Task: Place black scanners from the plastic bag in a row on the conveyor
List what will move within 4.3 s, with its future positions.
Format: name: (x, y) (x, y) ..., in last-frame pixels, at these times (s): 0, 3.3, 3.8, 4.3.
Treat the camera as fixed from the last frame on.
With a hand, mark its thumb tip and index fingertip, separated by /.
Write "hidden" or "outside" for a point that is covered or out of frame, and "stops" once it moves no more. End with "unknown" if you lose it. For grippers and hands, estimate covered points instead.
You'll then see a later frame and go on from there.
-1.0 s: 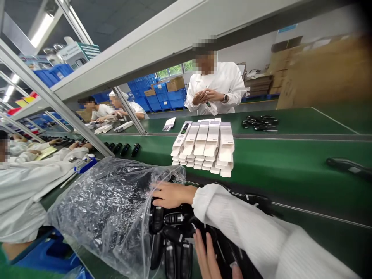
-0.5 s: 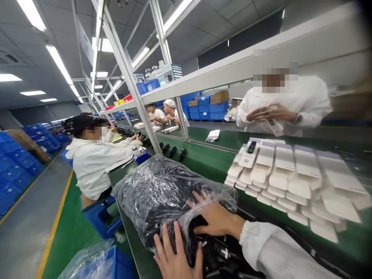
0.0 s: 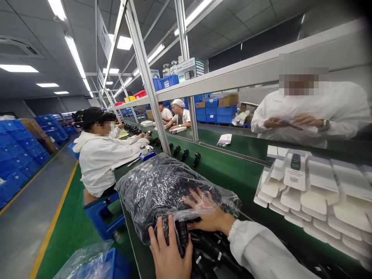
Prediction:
left hand: (182, 233)/(170, 215) outside outside (198, 179)/(200, 171)
right hand: (187, 233)/(183, 198) outside outside outside/(233, 269)

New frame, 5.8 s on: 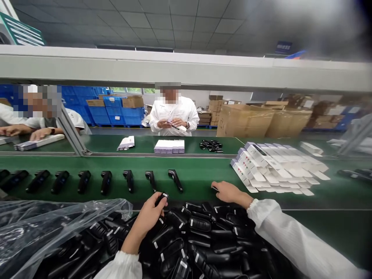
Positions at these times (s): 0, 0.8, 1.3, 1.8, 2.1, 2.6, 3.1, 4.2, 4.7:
black scanner cover: (215, 188) (187, 179) (243, 182) stops
black scanner cover: (161, 199) (168, 200) (168, 210) (182, 183) (183, 179) (187, 182) stops
black scanner cover: hidden hidden hidden hidden (163, 202) (164, 201) (179, 182) (194, 181) (194, 181)
black scanner cover: hidden hidden hidden hidden hidden hidden hidden (170, 184) (179, 181)
black scanner cover: hidden hidden hidden hidden hidden hidden hidden (149, 210) (149, 200)
left hand: (169, 197)/(167, 201) (172, 197)/(170, 199) (174, 189)/(182, 197) (171, 216)/(175, 217) (163, 204)/(163, 209) (172, 200)/(174, 207) (168, 229)/(173, 226) (162, 211)/(160, 209) (162, 203)/(163, 206)
right hand: (220, 194)/(213, 189) (193, 184)/(193, 180) (179, 195)/(176, 192) (187, 188)/(184, 182) (188, 182)/(187, 177) (171, 190)/(169, 190) (184, 186)/(184, 181) (179, 189)/(176, 188) (187, 185)/(186, 177)

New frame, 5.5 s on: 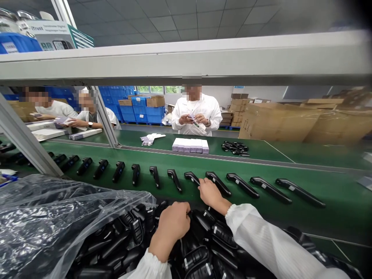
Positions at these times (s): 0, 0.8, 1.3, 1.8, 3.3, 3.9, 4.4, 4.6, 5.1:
black scanner cover: (196, 182) (287, 198) stops
black scanner cover: hidden (189, 182) (194, 179) (259, 194) stops
black scanner cover: hidden hidden hidden (177, 201) (315, 206) stops
black scanner cover: hidden hidden hidden hidden (158, 204) (195, 183) (304, 205) stops
black scanner cover: hidden hidden hidden hidden hidden hidden (215, 203) (207, 195) (196, 187)
left hand: (183, 217)/(189, 217) (171, 218)/(175, 210) (171, 233)/(175, 224) (183, 205)/(182, 198) (187, 197)/(188, 205) (165, 208)/(167, 201) (172, 203)/(175, 199) (170, 200)/(174, 195) (171, 202)/(176, 192)
right hand: (201, 187)/(199, 183) (193, 189)/(191, 181) (196, 181)/(195, 176) (184, 189)/(182, 197) (185, 189)/(183, 187) (199, 186)/(197, 182) (213, 208)/(208, 207) (206, 195)/(203, 196) (204, 189)/(198, 185)

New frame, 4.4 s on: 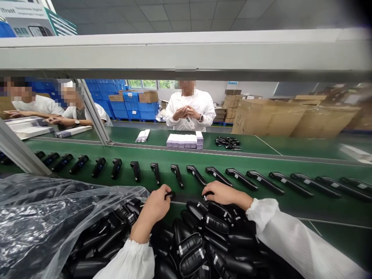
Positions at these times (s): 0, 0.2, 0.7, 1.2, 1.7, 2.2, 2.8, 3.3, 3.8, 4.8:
black scanner cover: (208, 194) (200, 186) (190, 180) (234, 181) stops
black scanner cover: hidden hidden hidden (196, 189) (207, 177) (228, 180) stops
black scanner cover: (170, 195) (167, 191) (167, 190) (171, 192) (183, 191) (191, 189) (201, 177) (269, 181) stops
black scanner cover: hidden hidden hidden hidden hidden hidden (195, 207) (191, 186) (196, 176) (255, 175)
left hand: (167, 196)/(170, 193) (165, 194)/(169, 189) (166, 196)/(171, 186) (169, 197)/(174, 187) (182, 196)/(185, 186) (195, 197)/(191, 187) (192, 209)/(195, 206) (193, 189)/(192, 187) (192, 215)/(198, 205) (193, 202)/(202, 188)
right hand: (207, 199)/(202, 199) (200, 187)/(197, 189) (198, 182)/(192, 179) (200, 191)/(197, 193) (212, 185)/(209, 179) (196, 196)/(189, 187) (205, 181)/(202, 175) (191, 184)/(191, 186) (199, 182)/(199, 178) (224, 197)/(216, 189)

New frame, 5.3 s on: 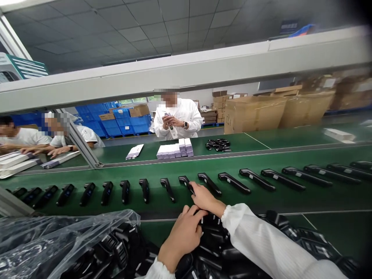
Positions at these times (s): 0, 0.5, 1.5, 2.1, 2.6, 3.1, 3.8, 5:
black scanner cover: (190, 187) (195, 183) (217, 188) (217, 188) (217, 188) (217, 188) (217, 188) hidden
black scanner cover: hidden (194, 209) (192, 188) (225, 187) (225, 187) (225, 187) (225, 187) hidden
black scanner cover: hidden hidden hidden (204, 214) (192, 192) (200, 187) (205, 182) (205, 182)
black scanner cover: hidden hidden (186, 224) (180, 211) (176, 206) (175, 204) (179, 207) hidden
left hand: (197, 229)/(210, 217) (191, 211)/(190, 214) (186, 229)/(192, 226) (175, 214)/(182, 210) (176, 211)/(179, 206) (183, 203)/(179, 202) (185, 210)/(184, 212) (183, 207)/(184, 208)
right hand: (194, 195)/(189, 184) (196, 184)/(191, 183) (198, 193)/(196, 186) (204, 219)/(201, 214) (199, 187)/(197, 188) (202, 193)/(198, 183) (200, 196)/(191, 192) (213, 190)/(209, 186)

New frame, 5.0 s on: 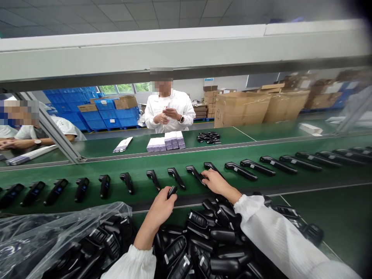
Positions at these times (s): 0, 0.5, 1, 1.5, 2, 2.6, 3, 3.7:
black scanner cover: (172, 191) (181, 194) (202, 190) (229, 187) (210, 172) (262, 163) stops
black scanner cover: hidden hidden hidden hidden hidden (187, 196) (189, 196) (194, 195)
left hand: (175, 195)/(176, 197) (186, 196)/(185, 193) (210, 196)/(203, 193) (207, 219)/(209, 210) (195, 208)/(201, 211) (192, 198)/(190, 186) (196, 201)/(193, 189) (196, 197)/(197, 197)
right hand: (204, 179)/(200, 176) (210, 180)/(207, 173) (210, 191)/(205, 184) (234, 191)/(230, 184) (217, 179)/(212, 170) (257, 180)/(246, 177) (257, 192)/(262, 190) (230, 174)/(226, 165)

